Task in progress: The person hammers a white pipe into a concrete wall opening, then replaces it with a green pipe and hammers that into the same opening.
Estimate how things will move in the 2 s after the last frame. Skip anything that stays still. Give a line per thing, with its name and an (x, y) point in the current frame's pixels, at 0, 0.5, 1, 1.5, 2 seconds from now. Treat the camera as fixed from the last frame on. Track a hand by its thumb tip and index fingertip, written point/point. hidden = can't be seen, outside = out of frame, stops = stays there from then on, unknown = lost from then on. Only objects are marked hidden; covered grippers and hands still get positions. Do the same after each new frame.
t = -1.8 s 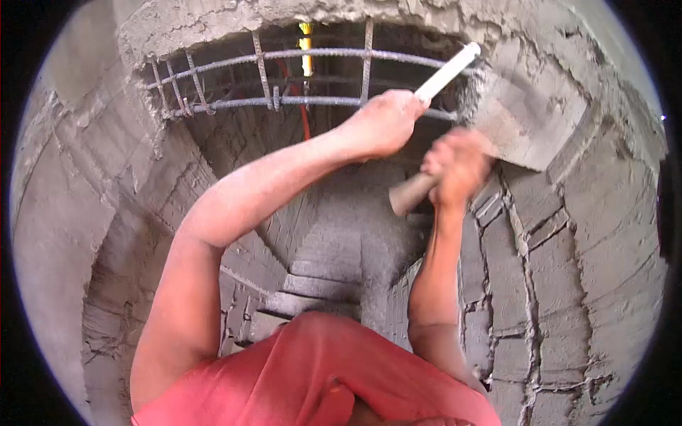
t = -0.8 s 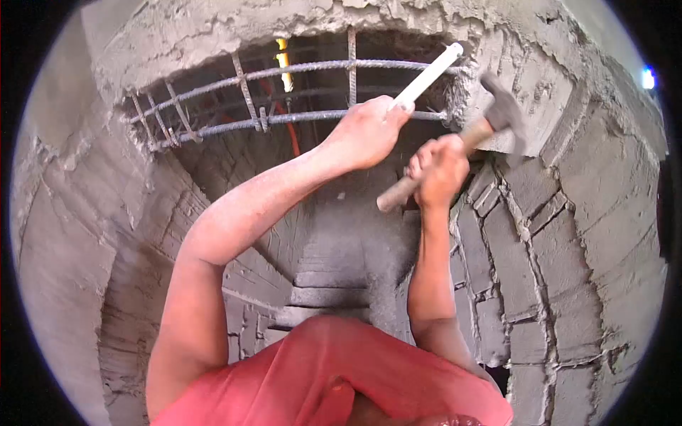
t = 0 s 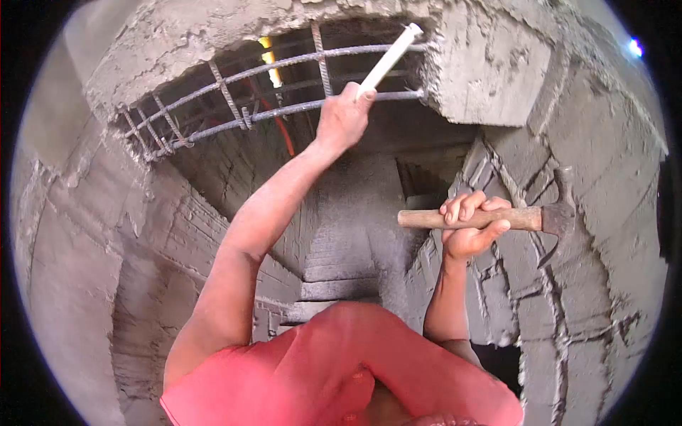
white plastic pipe with a nail through its tip: (387, 62) (436, 174) (414, 71) (405, 67) (408, 63)
claw hammer with wooden handle: (494, 218) (451, 250) (480, 216) (474, 196) (441, 174)
left hand: (380, 92)/(369, 102) (406, 184)/(393, 177) (389, 97)/(372, 98) (378, 86)/(355, 85) (379, 82)/(356, 82)
right hand: (508, 228)/(485, 203) (461, 254)/(441, 239) (495, 219)/(473, 202) (491, 204)/(466, 180) (457, 166)/(428, 148)

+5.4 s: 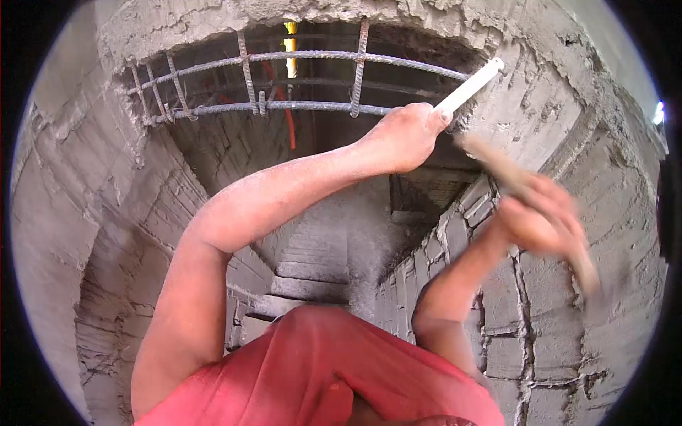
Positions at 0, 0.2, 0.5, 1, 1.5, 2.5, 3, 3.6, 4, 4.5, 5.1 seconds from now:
white plastic pipe with a nail through its tip: (467, 89) (465, 89) (466, 90) (462, 91) (420, 115) (446, 119) (453, 97) stops
claw hammer with wooden handle: (538, 208) (521, 186) (476, 159) (495, 180) (467, 196) (438, 304) (470, 251) (506, 178) (502, 162) (522, 184) (570, 282)
left hand: (440, 115)/(427, 126) (440, 115)/(427, 125) (442, 120)/(430, 125) (438, 120)/(426, 128) (400, 138)/(385, 141) (421, 145)/(411, 151) (433, 120)/(428, 136) (441, 120)/(436, 135) (445, 125)/(435, 135) (442, 125)/(434, 136) (442, 121)/(431, 140)
right hand: (529, 189)/(535, 182) (526, 163)/(516, 173) (505, 161)/(503, 165) (496, 158)/(491, 170) (461, 179)/(459, 190) (414, 304)/(423, 289) (466, 269)/(455, 233) (497, 177)/(484, 162) (493, 156)/(475, 157) (516, 182)/(493, 173) (565, 323)/(573, 233)

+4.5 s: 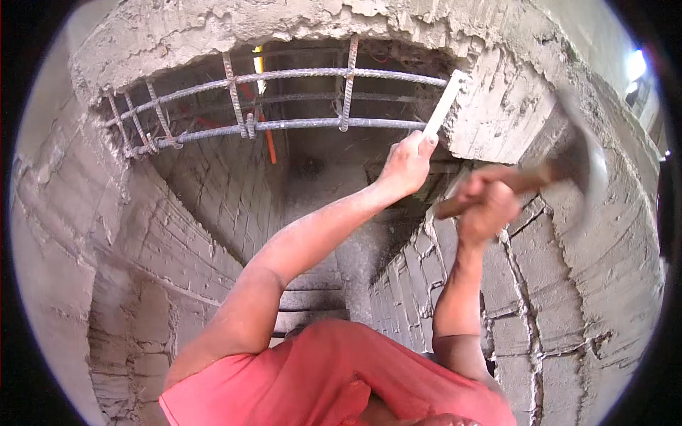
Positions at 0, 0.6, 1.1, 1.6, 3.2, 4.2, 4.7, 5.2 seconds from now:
white plastic pipe with a nail through its tip: (443, 105) (441, 106) (439, 103) (439, 106) (436, 107) (442, 104) (436, 124) (426, 114)
claw hammer with wooden handle: (514, 184) (566, 265) (564, 256) (566, 242) (520, 204) (476, 307) (473, 284) (458, 279)
left hand: (432, 133)/(423, 143) (431, 129)/(420, 146) (429, 125)/(421, 143) (431, 127)/(421, 148) (421, 136)/(416, 153) (435, 137)/(431, 151) (425, 155)/(414, 159) (410, 146)/(394, 155)
right hand: (509, 184)/(487, 177) (566, 298)/(565, 226) (564, 283)/(558, 217) (576, 272)/(561, 218) (532, 228)/(515, 210) (464, 302)/(459, 301) (463, 286)/(454, 279) (457, 281)/(444, 272)

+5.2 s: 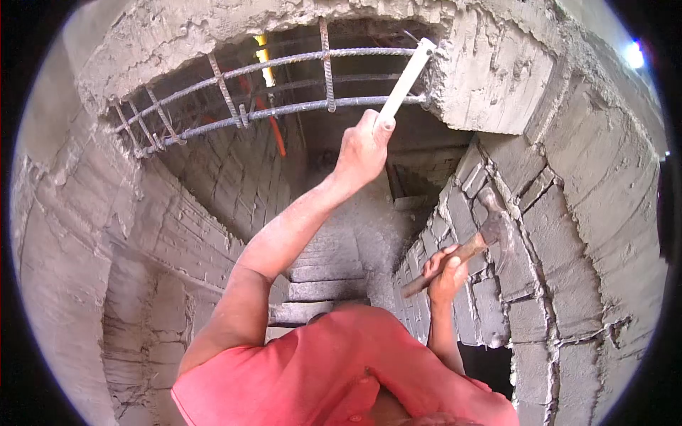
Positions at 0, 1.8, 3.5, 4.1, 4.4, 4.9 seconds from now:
white plastic pipe with a nail through its tip: (405, 83) (360, 59) (360, 54) (356, 50) (355, 48) (363, 50)
claw hammer with wooden handle: (460, 256) (392, 116) (401, 133) (426, 134) (392, 108) (416, 172)
left hand: (391, 116)/(379, 128) (335, 76)/(311, 78) (336, 66)/(311, 66) (334, 61)/(308, 65) (335, 59)/(310, 64) (349, 70)/(328, 71)
right hand: (457, 256)/(446, 249) (388, 111)/(373, 119) (394, 113)/(389, 118) (449, 128)/(413, 122) (401, 100)/(381, 112) (433, 165)/(403, 175)

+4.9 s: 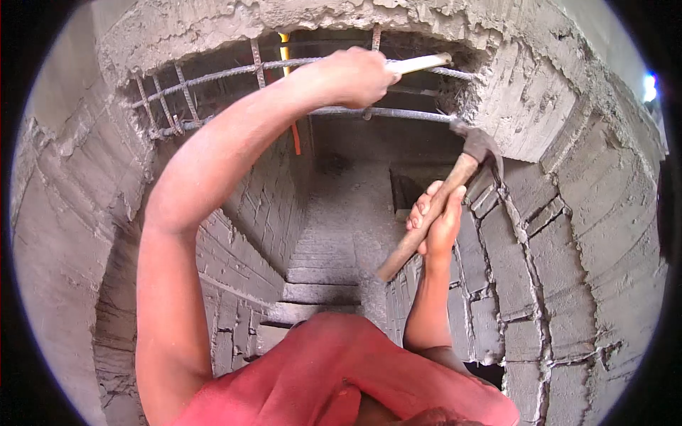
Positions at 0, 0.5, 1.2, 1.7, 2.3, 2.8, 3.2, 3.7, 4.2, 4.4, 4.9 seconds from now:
white plastic pipe with a nail through its tip: (413, 65) (395, 75) (393, 65) (394, 59) (402, 57) (396, 55) (408, 69) (413, 192) (432, 111) (436, 87) (436, 81)
claw hammer with wooden handle: (447, 191) (448, 223) (442, 190) (443, 195) (422, 122) (415, 112) (483, 206) (482, 208) (485, 203) (476, 216) (516, 215)
left hand: (399, 82)/(375, 78) (367, 88)/(345, 91) (365, 72)/(338, 68) (366, 64)/(335, 62) (378, 65)/(347, 64) (380, 66)/(348, 64) (380, 81)/(351, 87) (384, 205)/(364, 208) (403, 135)/(385, 138) (413, 111)/(392, 115) (410, 101)/(391, 112)
right hand: (464, 186)/(434, 192) (462, 224)/(432, 212) (454, 214)/(430, 168) (456, 223)/(441, 177) (445, 115)/(413, 113) (419, 104)/(397, 111) (491, 224)/(476, 192) (479, 211)/(470, 170) (503, 213)/(484, 180) (486, 227)/(467, 196) (531, 260)/(529, 200)

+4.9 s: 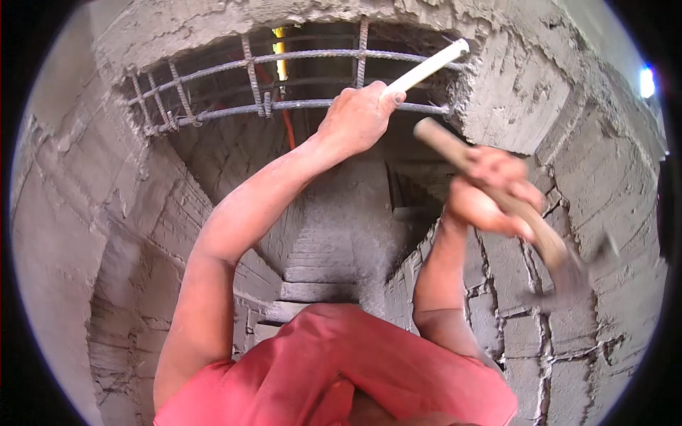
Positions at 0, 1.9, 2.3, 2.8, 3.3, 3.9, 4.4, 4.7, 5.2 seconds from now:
white plastic pipe with a nail through its tip: (424, 69) (419, 63) (420, 62) (417, 60) (415, 61) (406, 62) (405, 60) (402, 61) (398, 61)
claw hammer with wooden handle: (508, 199) (453, 129) (440, 125) (459, 139) (464, 133) (489, 171) (499, 169) (430, 110) (426, 111)
left hand: (398, 90)/(380, 102) (399, 84)/(384, 94) (402, 85)/(385, 92) (400, 87)/(383, 97) (397, 80)/(378, 93) (385, 81)/(366, 93) stops
right hand: (527, 247)/(521, 184) (456, 119)/(437, 130) (518, 171)/(484, 147) (486, 132)/(452, 128) (472, 120)/(449, 125) (528, 183)/(497, 151) (540, 203)/(506, 150) (439, 100)/(411, 114) (434, 99)/(411, 112)

